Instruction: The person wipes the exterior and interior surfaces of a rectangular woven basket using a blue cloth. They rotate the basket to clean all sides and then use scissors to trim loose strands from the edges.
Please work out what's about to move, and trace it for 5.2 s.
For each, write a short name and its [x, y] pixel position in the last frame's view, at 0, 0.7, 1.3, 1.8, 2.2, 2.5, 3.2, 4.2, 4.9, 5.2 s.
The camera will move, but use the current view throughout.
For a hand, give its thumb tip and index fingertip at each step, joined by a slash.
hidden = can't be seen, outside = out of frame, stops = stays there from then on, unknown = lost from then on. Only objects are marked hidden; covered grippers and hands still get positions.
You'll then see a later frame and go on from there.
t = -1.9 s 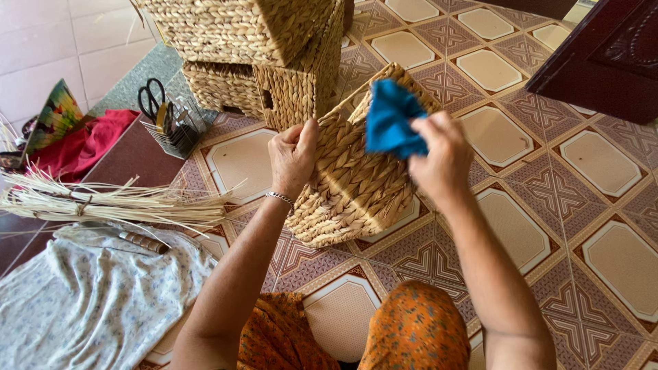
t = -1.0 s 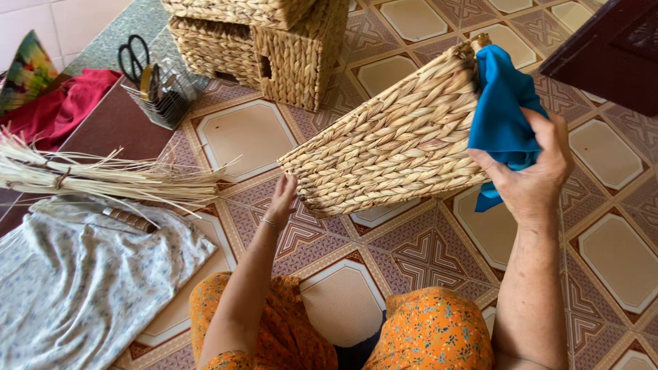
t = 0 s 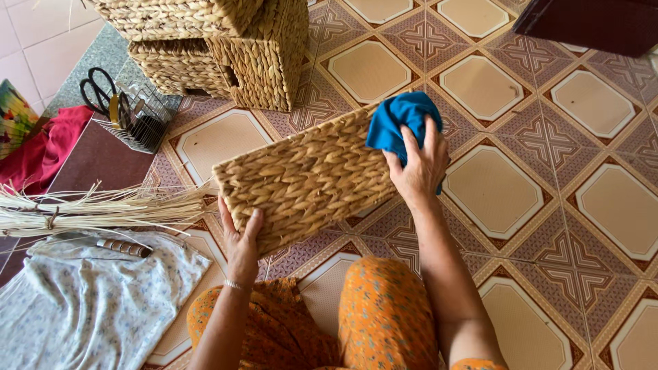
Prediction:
rectangular woven basket: [314, 177] [312, 167] [326, 162] [317, 175] [324, 170] [316, 174] [314, 169] [310, 167] [325, 168] [333, 164]
blue cloth: [402, 122] [348, 121] [252, 181] [322, 127] [297, 148] [382, 114] [407, 126] [340, 143] [377, 129] [241, 219]
left hand: [259, 215]/[222, 193] [249, 208]/[217, 190] [240, 206]/[227, 192] [245, 210]/[221, 193] [245, 211]/[223, 192] [237, 205]/[219, 188] [230, 200]/[213, 182] [230, 198]/[212, 179] [243, 201]/[220, 184] [239, 198]/[220, 179]
right hand: [397, 148]/[408, 132] [357, 131]/[358, 129] [273, 196]/[262, 194] [325, 152]/[320, 150] [322, 162]/[321, 158] [380, 138]/[377, 127] [414, 154]/[412, 139] [329, 164]/[363, 120] [385, 152]/[387, 129] [278, 231]/[252, 220]

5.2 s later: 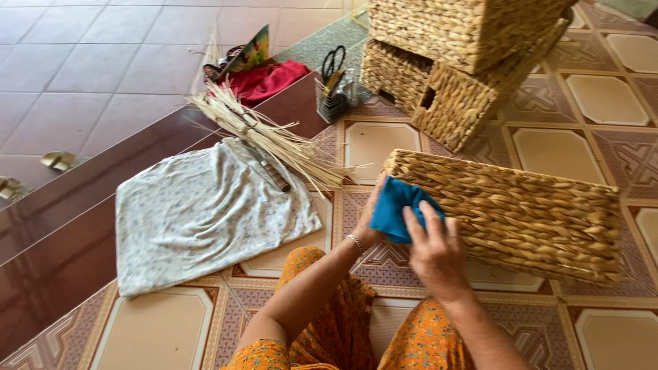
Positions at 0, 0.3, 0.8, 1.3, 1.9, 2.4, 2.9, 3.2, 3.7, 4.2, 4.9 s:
rectangular woven basket: [499, 216] [498, 215] [476, 211] [488, 221] [490, 219] [503, 227] [499, 224] [502, 227] [501, 228] [484, 232] [484, 218]
blue cloth: [401, 210] [593, 229] [395, 212] [577, 207] [597, 217] [411, 223] [502, 213] [419, 227] [543, 197] [596, 214] [530, 189]
left hand: [398, 193]/[388, 171] [404, 196]/[390, 171] [381, 203]/[378, 185] [392, 206]/[382, 181] [408, 216]/[388, 180] [400, 203]/[393, 183] [393, 199]/[391, 180] [402, 209]/[390, 184] [414, 221]/[394, 186] [409, 228]/[392, 192] [402, 218]/[385, 187]
right hand: [422, 238]/[411, 216] [604, 258]/[611, 236] [416, 233]/[409, 213] [566, 231]/[579, 219] [591, 237]/[592, 237] [438, 257]/[426, 231] [502, 243]/[508, 238] [451, 258]/[440, 235] [529, 225]/[539, 207] [590, 235]/[602, 222] [541, 200]/[548, 192]

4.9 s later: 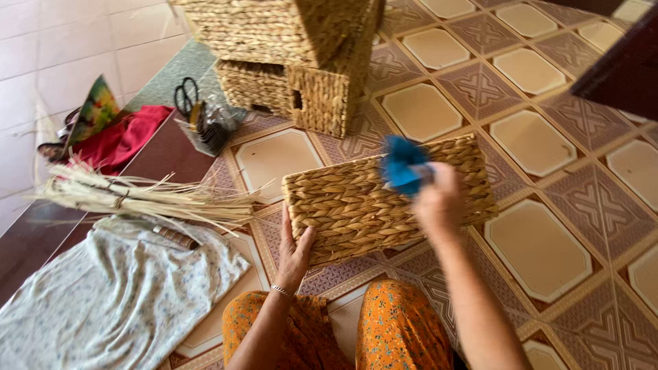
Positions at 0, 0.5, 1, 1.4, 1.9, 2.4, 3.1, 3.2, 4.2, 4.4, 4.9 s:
rectangular woven basket: [382, 200] [391, 191] [384, 192] [391, 191] [383, 188] [380, 193] [384, 189] [383, 196] [387, 207] [384, 204] [344, 174]
blue cloth: [404, 164] [311, 229] [474, 182] [317, 238] [428, 178] [422, 188] [356, 218] [414, 196] [358, 208] [399, 194] [458, 152]
left hand: [310, 231]/[285, 205] [302, 211]/[285, 186] [299, 207]/[287, 187] [299, 207]/[284, 180] [295, 206]/[284, 186] [299, 210]/[289, 187] [308, 216]/[288, 190] [311, 223]/[291, 198] [281, 207]/[275, 189] [285, 194]/[288, 179] [336, 128]/[313, 132]
right hand: [417, 171]/[418, 162] [343, 239]/[330, 227] [475, 207]/[478, 190] [346, 247]/[331, 238] [432, 198]/[437, 192] [443, 197]/[445, 198] [383, 227]/[375, 220] [432, 201]/[433, 195] [390, 219]/[369, 209] [422, 210]/[407, 195] [459, 162]/[468, 146]

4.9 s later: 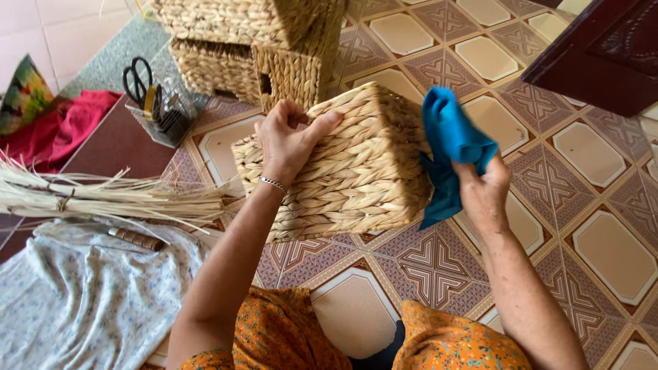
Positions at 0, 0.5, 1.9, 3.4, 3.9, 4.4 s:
rectangular woven basket: [339, 170] [371, 168] [377, 123] hidden hidden hidden
blue cloth: [452, 144] [440, 138] [324, 189] hidden [438, 66] [409, 103]
left hand: [331, 122]/[305, 126] [388, 124]/[386, 107] [324, 86]/[317, 102] unknown
right hand: [453, 153]/[461, 138] [444, 158]/[450, 138] [351, 189]/[348, 178] [456, 101]/[461, 87] [463, 95]/[473, 74] [474, 101]/[484, 84]

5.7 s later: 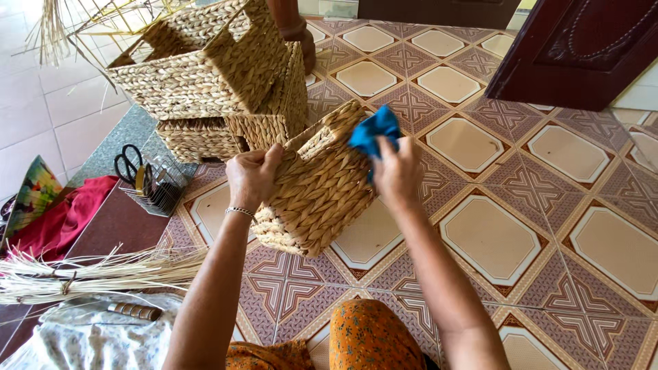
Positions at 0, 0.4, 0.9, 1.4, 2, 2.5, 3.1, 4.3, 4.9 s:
rectangular woven basket: [314, 185] [332, 171] [334, 177] [320, 186] [326, 183] [325, 177] [322, 188] [327, 193] [322, 204]
blue cloth: [374, 133] [290, 199] [294, 155] [386, 131] [328, 175] [272, 211] [371, 139] [314, 162] [325, 148]
left hand: [280, 147]/[276, 170] [278, 148]/[276, 163] [250, 138]/[267, 161] [279, 148]/[282, 156] [283, 148]/[280, 165] [271, 143]/[269, 159] [281, 147]/[284, 161] [287, 148]/[287, 160] [315, 142]/[312, 149]
right hand: [370, 152]/[375, 138] [306, 210]/[305, 198] [308, 175]/[309, 157] [379, 132]/[392, 121] [345, 191]/[344, 175] [305, 228]/[291, 210] [368, 160]/[376, 153] [329, 183]/[324, 159] [327, 173]/[326, 151]

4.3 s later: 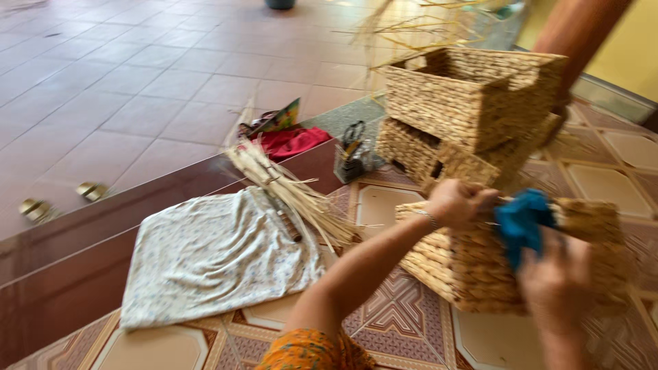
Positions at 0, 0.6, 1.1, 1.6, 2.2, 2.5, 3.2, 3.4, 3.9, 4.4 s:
rectangular woven basket: [504, 257] [487, 262] [501, 266] [511, 237] [517, 227] [509, 242] [446, 290] [437, 286] [429, 290] [425, 287]
blue cloth: [524, 223] [540, 217] [523, 232] [505, 248] [438, 249] [599, 256] [510, 330] [467, 341] [481, 254] outside
left hand: [494, 194]/[481, 203] [526, 204]/[513, 208] [551, 222]/[522, 230] [486, 180]/[475, 188] [474, 174]/[451, 188] [493, 198]/[470, 212] [395, 355]/[391, 334] [383, 342]/[382, 296] [367, 334]/[368, 287] [371, 335]/[365, 288]
right hand: [524, 251]/[540, 227] [521, 240]/[540, 221] [506, 248]/[521, 229] [511, 269]/[527, 254] [459, 266]/[463, 254] [599, 264]/[620, 260] [519, 340]/[532, 337] [476, 358]/[480, 344] [484, 271]/[488, 251] outside

